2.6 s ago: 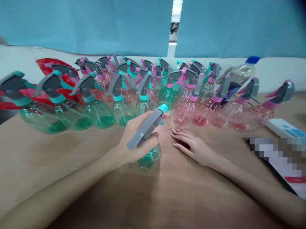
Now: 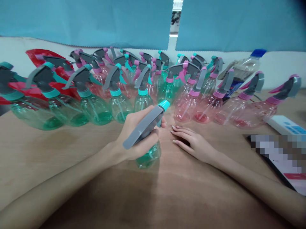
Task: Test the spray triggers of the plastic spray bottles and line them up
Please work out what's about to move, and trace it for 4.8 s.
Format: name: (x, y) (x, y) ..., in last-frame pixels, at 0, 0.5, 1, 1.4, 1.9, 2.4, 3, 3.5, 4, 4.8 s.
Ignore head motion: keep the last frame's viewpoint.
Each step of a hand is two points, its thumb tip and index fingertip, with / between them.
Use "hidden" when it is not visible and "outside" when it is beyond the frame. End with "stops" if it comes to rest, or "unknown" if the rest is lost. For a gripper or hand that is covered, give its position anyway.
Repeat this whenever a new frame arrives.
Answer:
green spray bottle: (147, 137) (148, 137) (151, 138) (157, 144) (174, 137) (177, 122) (167, 101) (166, 98) (168, 97) (168, 97)
left hand: (158, 130)/(163, 127) (158, 130)/(167, 124) (160, 130)/(168, 116) (167, 136)/(175, 121) (188, 132)/(185, 109) (181, 128)/(169, 98) (155, 131)/(157, 127) (159, 133)/(162, 130) (170, 126)/(172, 124) (183, 124)/(185, 122)
right hand: (176, 142)/(170, 133) (176, 143)/(171, 133) (176, 142)/(170, 134) (176, 143)/(170, 134) (179, 164)/(176, 136) (167, 139)/(173, 116) (161, 111)/(168, 95) (161, 109)/(171, 87) (194, 117)/(194, 113) (184, 101)/(189, 96)

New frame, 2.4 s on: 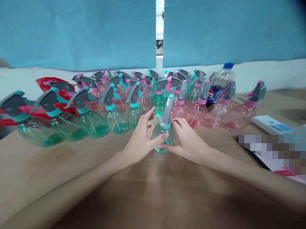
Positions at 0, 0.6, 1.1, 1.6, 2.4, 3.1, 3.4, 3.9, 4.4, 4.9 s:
green spray bottle: (164, 129) (157, 111) (156, 109) stops
pink spray bottle: (179, 107) (179, 107) (179, 107) (179, 107) (177, 106) (175, 126) (164, 136) (144, 145) (136, 143) (136, 143)
left hand: (168, 135)/(156, 109) (148, 140)/(151, 136) (153, 142)/(156, 139) (162, 134)/(164, 132) (174, 131)/(175, 129) (179, 125)/(172, 113) (176, 129)/(173, 114) (150, 136)/(153, 127) (140, 135)/(148, 131) (141, 137)/(147, 134)
right hand: (158, 146)/(163, 124) (154, 121)/(159, 106) (153, 119)/(161, 99) (182, 124)/(182, 120) (173, 110)/(178, 105) (171, 135)/(178, 125) (151, 158)/(163, 144) (134, 176)/(144, 146) (164, 159)/(161, 140) (163, 158)/(161, 140)

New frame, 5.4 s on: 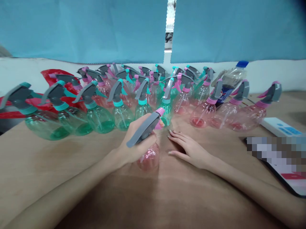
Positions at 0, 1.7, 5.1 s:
left hand: (153, 135)/(162, 128) (155, 135)/(165, 119) (153, 132)/(157, 131)

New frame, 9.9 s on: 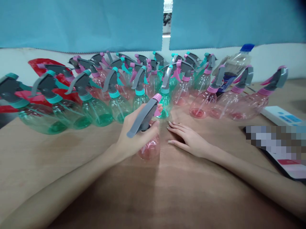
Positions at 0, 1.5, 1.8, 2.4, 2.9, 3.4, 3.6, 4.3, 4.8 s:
pink spray bottle: (147, 130) (148, 129) (148, 131) (148, 131) (149, 129) (149, 127) (153, 126) (194, 110) (188, 98)
left hand: (158, 122)/(162, 108) (155, 127)/(161, 108) (153, 128)/(157, 117) (154, 128)/(161, 115) (155, 126)/(161, 111) (155, 125)/(157, 105) (159, 124)/(160, 103) (211, 108)/(199, 85) (180, 128)/(178, 113)
right hand: (170, 143)/(166, 129) (170, 143)/(165, 129) (170, 143)/(166, 129) (170, 143)/(167, 129) (170, 143)/(167, 129) (170, 143)/(167, 129) (170, 147)/(166, 131) (190, 125)/(192, 112) (184, 106)/(190, 98)

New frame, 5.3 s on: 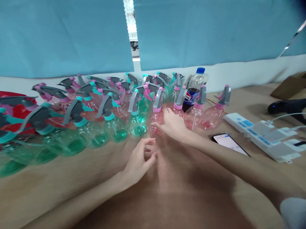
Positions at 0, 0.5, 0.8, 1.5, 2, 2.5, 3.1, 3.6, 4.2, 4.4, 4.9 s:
pink spray bottle: (176, 111) (176, 111) (177, 111) (179, 128) (140, 153) (111, 161) (102, 174) (102, 174) (104, 172) stops
left hand: (154, 153)/(155, 143) (159, 146)/(160, 139) (165, 143)/(165, 137) (170, 137)/(167, 130) (150, 148)/(145, 127) (109, 160)/(114, 143) (104, 170)/(114, 161) (104, 170)/(114, 161) (106, 168)/(117, 150) (106, 168)/(115, 151) (108, 166)/(117, 148)
right hand: (154, 122)/(160, 113) (175, 121)/(177, 113) (174, 114)/(179, 104) (173, 132)/(179, 123) (127, 181)/(140, 154) (129, 188)/(127, 151) (143, 177)/(140, 153) (143, 172)/(139, 154) stops

